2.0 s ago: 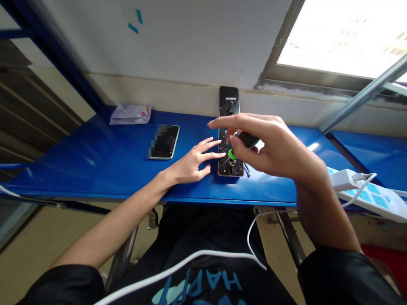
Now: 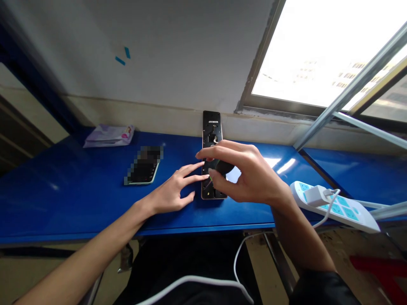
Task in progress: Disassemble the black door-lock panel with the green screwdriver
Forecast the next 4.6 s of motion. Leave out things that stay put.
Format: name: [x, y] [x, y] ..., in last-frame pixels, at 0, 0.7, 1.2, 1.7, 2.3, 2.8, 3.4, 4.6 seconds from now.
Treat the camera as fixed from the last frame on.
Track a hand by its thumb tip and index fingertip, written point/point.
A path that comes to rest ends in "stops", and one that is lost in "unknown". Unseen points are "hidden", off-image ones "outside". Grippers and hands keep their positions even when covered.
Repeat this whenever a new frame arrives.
right hand: [212, 173]/[196, 160] [206, 167]/[200, 160] [212, 170]/[199, 155] [218, 173]/[198, 154] [221, 166]/[203, 155] [211, 171]/[208, 162] stops

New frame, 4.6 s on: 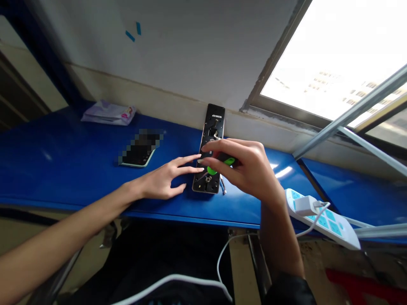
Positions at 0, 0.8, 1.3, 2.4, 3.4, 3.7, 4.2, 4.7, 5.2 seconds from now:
green and black screwdriver: [219, 166] [219, 168] [216, 165] [219, 159] [223, 154] [244, 151] [285, 164] [290, 173] [288, 172]
small black screw: hidden [194, 187] [187, 187] hidden [203, 181] [204, 175] [233, 155] [242, 167] [238, 166]
left hand: [186, 183]/[204, 171] [188, 181]/[200, 168] [186, 186]/[205, 173] [188, 181]/[203, 173] [190, 185]/[203, 175] [201, 184]/[206, 178] [233, 158]/[230, 161] [238, 169]/[238, 171] [235, 167]/[235, 169]
right hand: [205, 163]/[202, 154] [211, 160]/[204, 155] [211, 164]/[203, 151] [207, 152]/[196, 140] [224, 158]/[207, 126] [242, 156]/[244, 123] [283, 160]/[311, 155] [288, 167]/[306, 167] [286, 166]/[302, 167]

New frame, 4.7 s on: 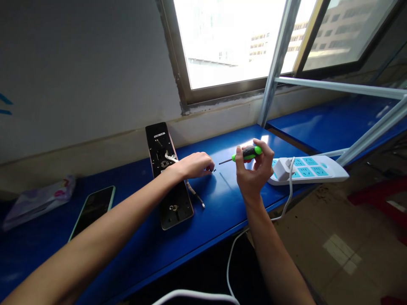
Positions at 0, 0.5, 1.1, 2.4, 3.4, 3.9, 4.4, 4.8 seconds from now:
green and black screwdriver: [244, 155] [242, 155] [239, 157] [170, 189] [170, 194] [176, 200] [171, 198] [176, 202]
left hand: [209, 173]/[210, 175] [206, 173]/[207, 174] [205, 169]/[208, 170] [185, 229]/[190, 206] [174, 218]/[154, 181] [161, 215]/[143, 173] [176, 217]/[167, 176] unknown
right hand: [239, 150]/[253, 141] [237, 150]/[250, 142] [235, 152]/[249, 144] [157, 185]/[157, 179] [166, 197]/[130, 193] [139, 203]/[178, 206] [171, 202]/[142, 197] [160, 196]/[148, 194]

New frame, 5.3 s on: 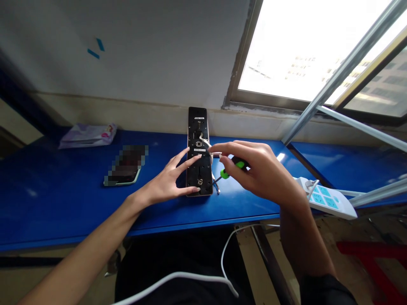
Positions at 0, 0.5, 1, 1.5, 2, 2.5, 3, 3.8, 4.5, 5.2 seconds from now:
green and black screwdriver: [231, 169] [230, 168] [228, 167] [227, 165] [224, 169] [223, 171] [222, 168] [231, 163] [270, 142] [275, 150]
small black screw: [212, 185] [211, 185] [210, 184] [210, 184] [206, 186] [206, 187] [207, 187] [210, 186] [228, 161] [235, 161]
right hand: [223, 160]/[208, 154] [213, 160]/[210, 162] [210, 158]/[210, 161] [214, 158]/[211, 155] [220, 163]/[212, 153] [222, 169]/[205, 156] [223, 169]/[206, 155] [231, 161]/[217, 141] [264, 142]/[262, 122] [275, 148]/[274, 142]

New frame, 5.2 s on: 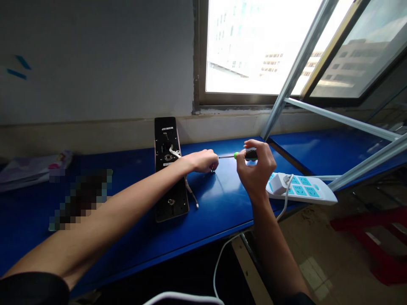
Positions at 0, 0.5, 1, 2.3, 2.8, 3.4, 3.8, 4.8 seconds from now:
green and black screwdriver: [242, 155] [243, 155] [245, 154] [197, 170] [195, 176] stops
black lock back plate: [170, 168] [170, 168] [170, 168] [170, 168] [170, 168] [170, 168] [161, 159] [218, 98]
white wrapped cable: [186, 180] [186, 180] [186, 180] [186, 180] [186, 180] [186, 180] [186, 180] [201, 119]
left hand: [207, 170]/[213, 173] [201, 171]/[213, 169] [208, 171]/[215, 171] [161, 166]/[161, 153] [157, 165]/[156, 151] [157, 167]/[153, 152] [158, 155]/[158, 158] [188, 115]/[182, 125]
right hand: [245, 151]/[242, 145] [248, 149]/[244, 144] [249, 148]/[245, 144] [198, 172]/[196, 171] [182, 144]/[183, 147] [163, 141]/[161, 142] [159, 132]/[159, 134] [224, 104]/[224, 108]

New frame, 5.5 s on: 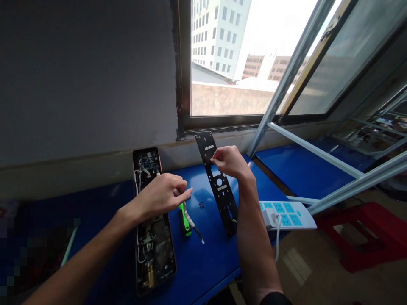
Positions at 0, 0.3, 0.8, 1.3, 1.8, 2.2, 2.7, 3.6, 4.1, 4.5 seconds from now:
black lock back plate: [219, 184] [218, 190] [217, 196] [218, 194] [219, 194] [203, 194] stops
white wrapped cable: [186, 212] [185, 211] [183, 207] [180, 207] [182, 207] [172, 217] [177, 198] [184, 184] [149, 205] [166, 197]
left hand: [194, 192]/[178, 202] [196, 195]/[178, 205] [205, 192]/[199, 193] [206, 193]/[204, 193] [203, 191]/[195, 197] [182, 199]/[169, 214] [142, 193]/[146, 173] [135, 184]/[133, 170] [138, 181]/[139, 167] [138, 181]/[138, 166]
right hand: [210, 160]/[212, 162] [204, 169]/[207, 165] [204, 175]/[206, 171] [206, 174]/[208, 170] [207, 169]/[210, 165] [174, 175]/[165, 167] [159, 171]/[153, 169] [161, 168]/[156, 171] [155, 166]/[154, 170] [157, 168]/[153, 173]

